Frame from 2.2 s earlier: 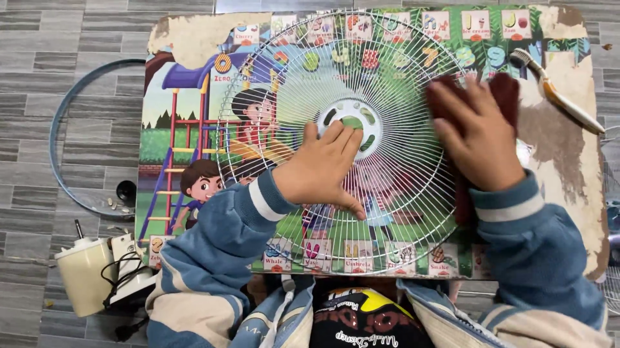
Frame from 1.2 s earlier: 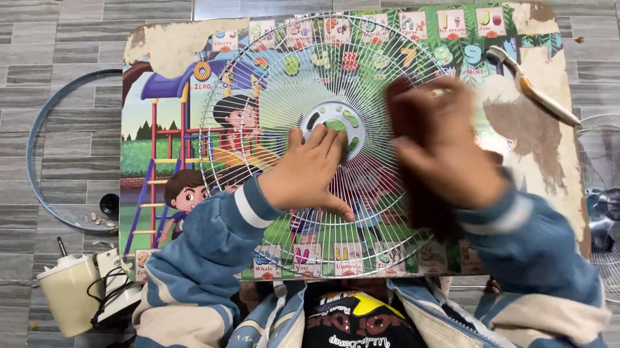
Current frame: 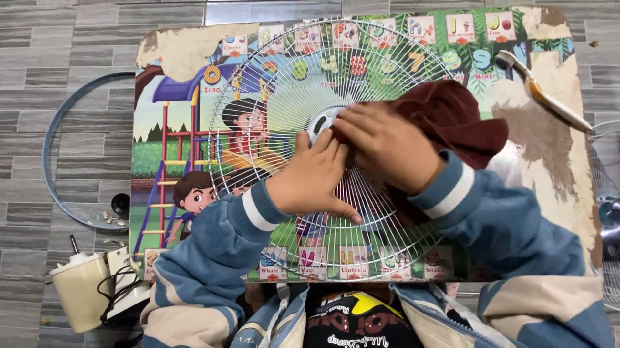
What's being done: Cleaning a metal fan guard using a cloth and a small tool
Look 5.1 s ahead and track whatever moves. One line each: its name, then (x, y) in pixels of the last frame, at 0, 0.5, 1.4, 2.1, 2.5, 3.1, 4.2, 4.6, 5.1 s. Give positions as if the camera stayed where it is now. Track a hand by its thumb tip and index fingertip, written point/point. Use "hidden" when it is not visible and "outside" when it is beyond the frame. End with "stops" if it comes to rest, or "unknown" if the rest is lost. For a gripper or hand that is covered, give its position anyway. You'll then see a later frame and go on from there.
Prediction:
white wire fan guard: (338, 135) (334, 136) (338, 135) (341, 138) (338, 137) (335, 136) (324, 138) (302, 134) (303, 132)
dark red cloth: (441, 130) (475, 133) (461, 106) (449, 100) (461, 82) (445, 98) (530, 142) (492, 203) (408, 173)
left hand: (356, 225)/(342, 145) (355, 226)/(344, 137) (359, 223)/(346, 140) (360, 222)/(347, 139) (361, 222)/(347, 143) (358, 225)/(345, 141) (338, 181)/(316, 157) (320, 177)/(299, 146) (317, 169)/(305, 147)
right hand: (357, 145)/(338, 118) (461, 86)/(464, 71) (443, 56)/(438, 43) (366, 98)/(351, 80) (429, 34)/(428, 27) (350, 123)/(339, 105) (464, 108)/(467, 105) (437, 204)/(434, 191) (325, 145)/(324, 118)

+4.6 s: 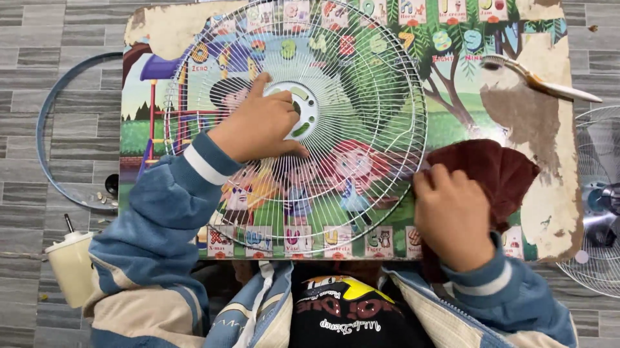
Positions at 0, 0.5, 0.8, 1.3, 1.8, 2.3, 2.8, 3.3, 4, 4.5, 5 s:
dark red cloth: (480, 184) (397, 153) (431, 179) (430, 138) (447, 129) (437, 82) (440, 79) (453, 121) (486, 108) stops
orange and white toothbrush: (541, 86) (541, 86) (541, 86) (541, 86) (541, 86) (541, 86) (541, 86) (541, 86) (536, 92) (469, 69) (426, 93)
right hand: (423, 184)/(421, 170) (310, 122)/(309, 94) (388, 146)/(381, 111) (353, 116)/(335, 96) (384, 128)/(379, 112) (377, 83)/(372, 67) (379, 95)/(370, 79) (416, 82)/(422, 69) (527, 96)/(537, 80) (476, 84)/(469, 47) (439, 116)/(404, 60)

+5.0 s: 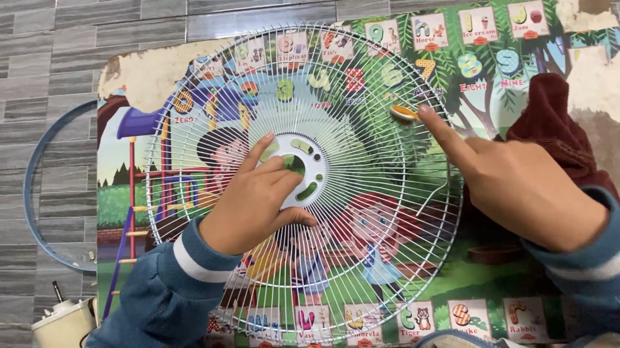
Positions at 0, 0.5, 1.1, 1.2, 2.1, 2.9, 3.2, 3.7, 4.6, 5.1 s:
orange and white toothbrush: (465, 147) (456, 154) (457, 165) (452, 162) (449, 157) (450, 165) (449, 171) (449, 164) (483, 204) (468, 192)
right hand: (481, 165)/(430, 101) (476, 168)/(423, 110) (473, 181)/(425, 114) (468, 179)/(424, 112) (462, 166)/(415, 109) (465, 179)/(422, 114) (460, 177)/(420, 119) (466, 174)/(424, 119) (480, 222)/(484, 152) (469, 213)/(471, 149)

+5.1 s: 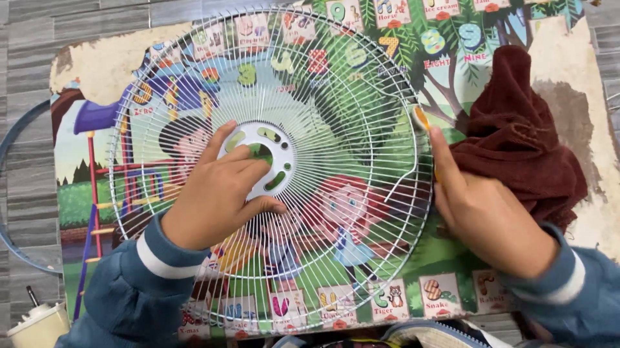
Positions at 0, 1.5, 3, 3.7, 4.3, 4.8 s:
orange and white toothbrush: (439, 174) (462, 185) (468, 174) (478, 174) (478, 165) (458, 164)
left hand: (290, 215)/(261, 183) (293, 221)/(266, 192) stops
right hand: (441, 195)/(441, 131) (465, 206)/(458, 136) (470, 196)/(461, 126) (480, 197)/(465, 126) (483, 191)/(469, 123) (466, 190)/(461, 125)

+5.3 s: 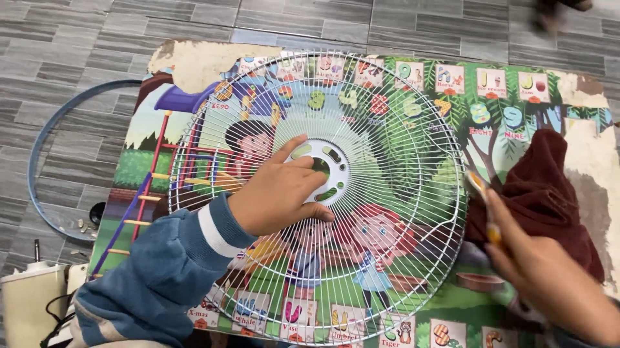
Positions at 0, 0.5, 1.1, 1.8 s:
orange and white toothbrush: (493, 232) (481, 226) (483, 239) (483, 244)
right hand: (493, 256)/(497, 193) (482, 246)/(487, 183) (476, 256)/(485, 195) (482, 261)/(490, 202)

